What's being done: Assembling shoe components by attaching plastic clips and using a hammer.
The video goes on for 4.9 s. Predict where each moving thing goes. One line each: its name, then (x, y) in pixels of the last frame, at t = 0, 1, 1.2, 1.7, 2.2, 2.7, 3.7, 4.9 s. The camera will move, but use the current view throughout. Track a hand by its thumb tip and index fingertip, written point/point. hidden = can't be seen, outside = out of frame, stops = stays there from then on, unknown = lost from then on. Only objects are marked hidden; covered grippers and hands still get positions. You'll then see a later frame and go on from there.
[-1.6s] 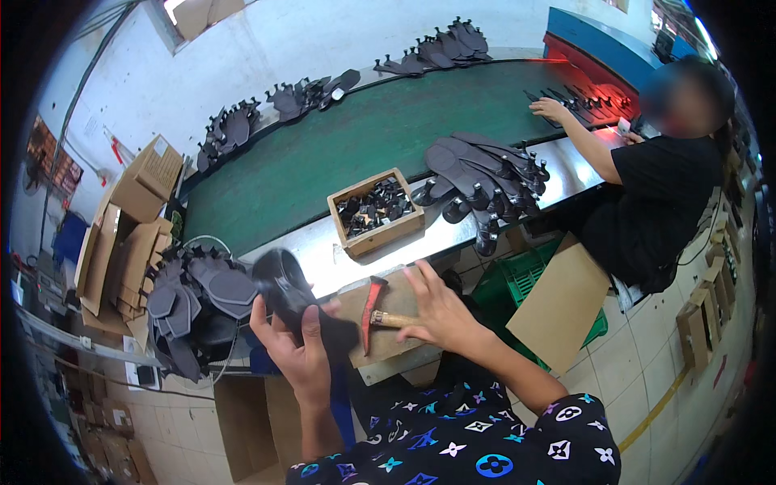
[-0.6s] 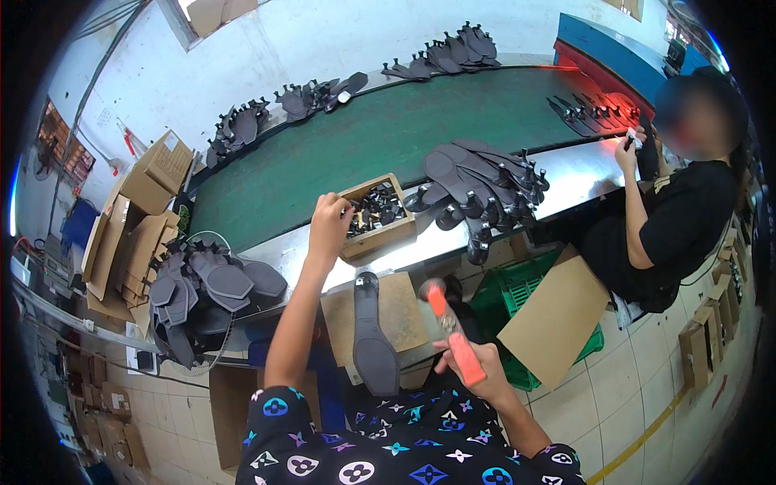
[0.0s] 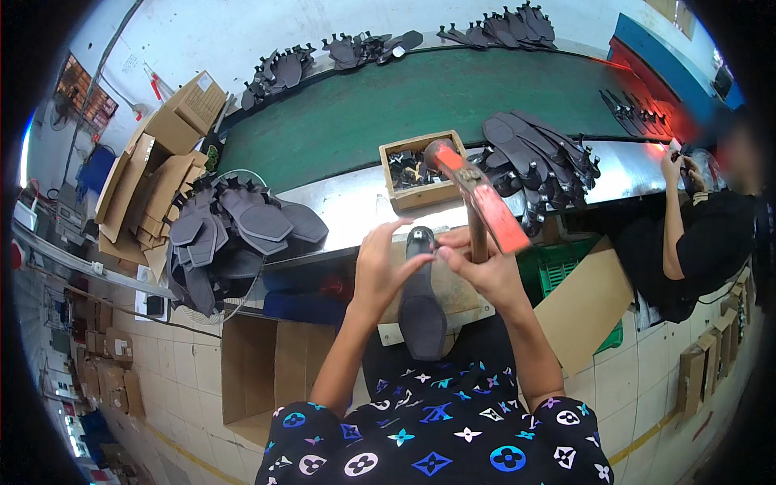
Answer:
red-headed hammer with wooden handle: (477, 212) (411, 252) (440, 228) (588, 316) (461, 262) (421, 288) stops
dark heeled shoe sole: (421, 295) (451, 310) (449, 307) (448, 306) (451, 304) (457, 383) (539, 364) (594, 283)
small black plastic heel clip: (435, 246) (426, 251) (425, 251) (424, 252) (431, 281) (439, 321) (576, 295) hidden
left hand: (426, 252)/(416, 231) (424, 256)/(419, 241) (426, 259)/(423, 245) (432, 274)/(383, 223) (429, 269)/(418, 245) (436, 342)/(442, 345) (481, 335)/(482, 289) (396, 264)/(353, 232)
right hand: (442, 255)/(441, 242) (448, 257)/(434, 245) (453, 270)/(450, 252) (500, 321)/(502, 287) (473, 290)/(479, 280) (457, 300)/(450, 275) (597, 300)/(594, 281) (424, 277)/(409, 218)

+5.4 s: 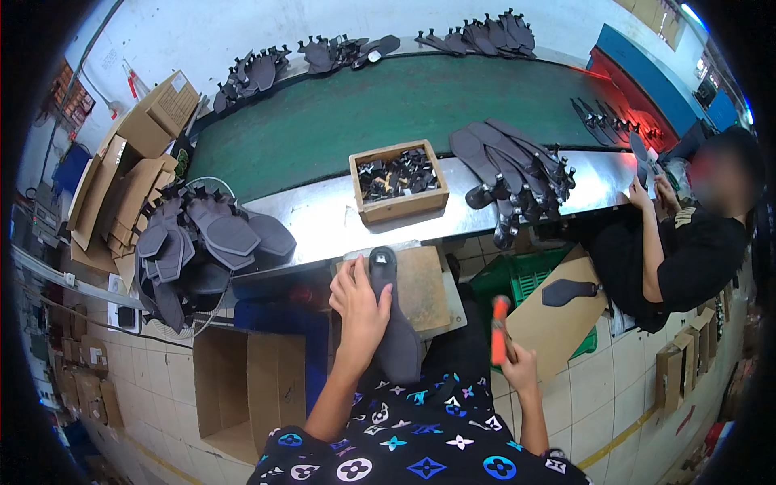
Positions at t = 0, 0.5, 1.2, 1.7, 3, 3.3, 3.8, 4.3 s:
red-headed hammer with wooden handle: (504, 339) (513, 326) (480, 237) (403, 235) (413, 278) (426, 285) (391, 289) (399, 292)
dark heeled shoe sole: (394, 318) (403, 329) (403, 329) (402, 324) (407, 325) (407, 323) (406, 406) (404, 445)
small black plastic heel clip: hidden hidden (430, 257) (387, 259) hidden hidden (412, 350) (441, 408)
left hand: (383, 280)/(361, 255) (393, 170)/(390, 168) (421, 273)/(424, 264) (388, 268)/(383, 253) (398, 288)/(351, 228) (392, 284)/(388, 258) (409, 376)/(422, 374) (422, 425)/(438, 425)
right hand: (494, 351)/(501, 351) (495, 334)/(491, 337) (442, 265)/(440, 247) (398, 258)/(399, 245) (419, 302)/(420, 280) (427, 307)/(428, 300) (416, 305)/(404, 280) (440, 420)/(424, 397)

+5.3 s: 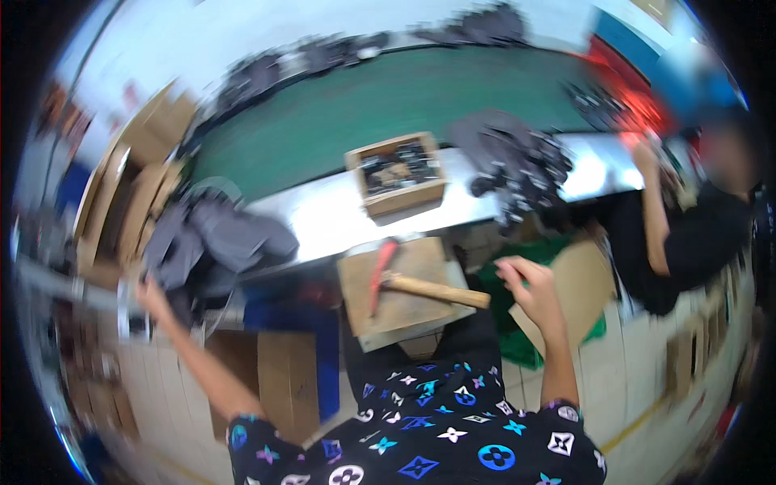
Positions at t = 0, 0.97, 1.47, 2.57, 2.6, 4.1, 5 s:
red-headed hammer with wooden handle: (404, 284) (404, 284) (491, 322) (503, 231) (500, 236) (463, 223) (391, 248)
dark heeled shoe sole: hidden (346, 243) (401, 315) (406, 340) (406, 340) (401, 307) (408, 319)
small black plastic heel clip: hidden hidden hidden (450, 277) (448, 281) (423, 268) (404, 256)
left hand: (147, 268)/(143, 270) (364, 252)/(345, 222) (389, 277)/(364, 249) (439, 282)/(440, 261) (439, 288)/(442, 269) (411, 280)/(392, 252) (400, 261)/(392, 251)
right hand: (508, 265)/(504, 261) (407, 257)/(393, 226) (489, 345)/(498, 349) (460, 284)/(452, 258) (454, 289)/(447, 266) (428, 271)/(425, 266) (407, 262)/(404, 248)

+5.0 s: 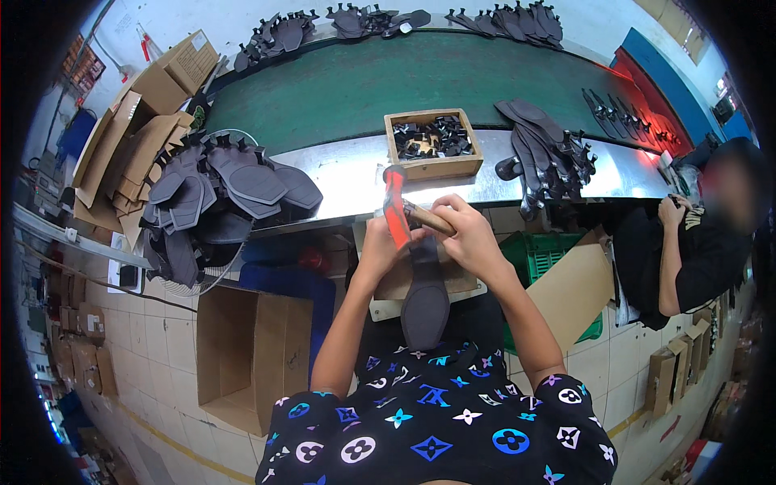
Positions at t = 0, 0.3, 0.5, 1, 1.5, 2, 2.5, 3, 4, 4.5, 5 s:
red-headed hammer with wooden handle: (416, 215) (464, 209) (454, 226) (587, 284) (447, 223) (418, 254) (418, 254) (418, 254) (418, 254) (439, 263) (537, 302)
dark heeled shoe sole: (426, 289) (426, 288) (428, 285) (423, 286) (442, 351) (435, 408) (436, 389) (424, 302) hidden hidden hidden
dark heeled shoe sole: hidden hidden hidden hidden hidden hidden hidden hidden (502, 120) (379, 261) (418, 272)
small black plastic heel clip: (429, 224) (423, 222) (422, 222) (418, 223) (440, 288) (471, 355) (469, 325) hidden hidden hidden hidden
left hand: (423, 230)/(415, 219) (423, 233)/(426, 218) (421, 234)/(423, 220) (426, 248)/(414, 196) (442, 308)/(443, 305) (460, 376)/(464, 380) (459, 350)/(466, 346) (417, 292)/(421, 277) (312, 177)/(271, 136) (360, 232)/(324, 199) (450, 157)/(448, 146)
right hand: (434, 229)/(432, 215) (462, 250)/(463, 231) (468, 264)/(469, 242) (512, 292)/(504, 275) (466, 253)/(468, 232) (477, 363)/(457, 338) (459, 336)/(442, 312) (492, 231)/(488, 207) (500, 111)/(501, 116) (452, 285)/(474, 256) (516, 313)/(513, 318)

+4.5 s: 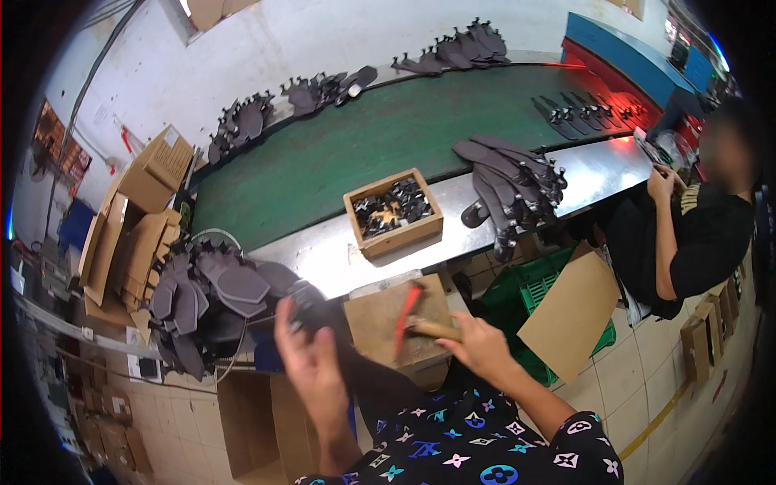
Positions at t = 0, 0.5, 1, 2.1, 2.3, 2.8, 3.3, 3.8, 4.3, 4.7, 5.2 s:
red-headed hammer with wooden handle: (423, 326) (532, 336) (528, 305) (421, 240) (400, 254) (391, 287) (410, 300) (520, 313) (406, 318) (406, 330) (406, 330)
dark heeled shoe sole: (346, 352) (398, 343) (398, 343) (401, 345) (414, 350) (420, 354) (418, 352) (416, 347) (441, 412) (441, 462) outside
small black plastic heel clip: hidden hidden (419, 216) (392, 285) (390, 287) (391, 289) (391, 291) (391, 293) (421, 365) (442, 415) (457, 458)
left hand: (327, 326)/(292, 301) (411, 222)/(406, 212) (419, 217)/(417, 208) (399, 295)/(383, 276) (395, 297)/(387, 285) (397, 303)/(385, 295) (394, 306)/(391, 290) (405, 315)/(373, 278) (426, 384)/(428, 380) (437, 435)/(449, 428) (438, 479)/(453, 470)
right hand: (439, 345)/(454, 313) (512, 353)/(511, 358) (500, 320)/(494, 313) (399, 294)/(403, 289) (398, 290)/(399, 282) (404, 302)/(398, 287) (432, 335)/(427, 305) (459, 346)/(457, 309) (433, 325)/(420, 302) (449, 424)/(428, 403) (453, 473)/(449, 439)

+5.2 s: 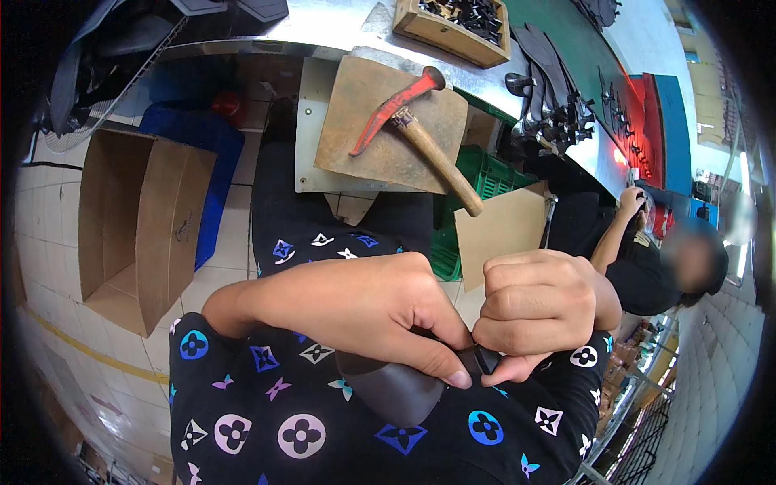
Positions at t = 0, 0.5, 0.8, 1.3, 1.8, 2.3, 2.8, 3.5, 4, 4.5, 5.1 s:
dark heeled shoe sole: (403, 384) (412, 393) (435, 343) (455, 350) (441, 313) (422, 311) (404, 352) (392, 368) (340, 191) hidden hidden
small black plastic heel clip: (484, 359) (483, 348) (462, 258) (480, 293) (450, 237) (439, 235) (457, 290) (472, 331) hidden hidden hidden
left hand: (442, 385)/(453, 371) (457, 368)/(430, 349) (462, 303)/(433, 302) (454, 308)/(470, 274) (443, 262)/(439, 247) (434, 272)/(425, 268) (439, 328)/(433, 320) (441, 365)/(438, 355) (277, 77)/(263, 71) unknown
right hand: (483, 383)/(484, 328) (492, 356)/(473, 304) (527, 244)/(469, 184) (467, 298)/(469, 263) (448, 249)/(434, 224) (466, 245)/(423, 215) (467, 315)/(445, 265) (480, 367)/(461, 313) (506, 235)/(498, 177) (557, 126)/(567, 124) (558, 16)/(564, 10)

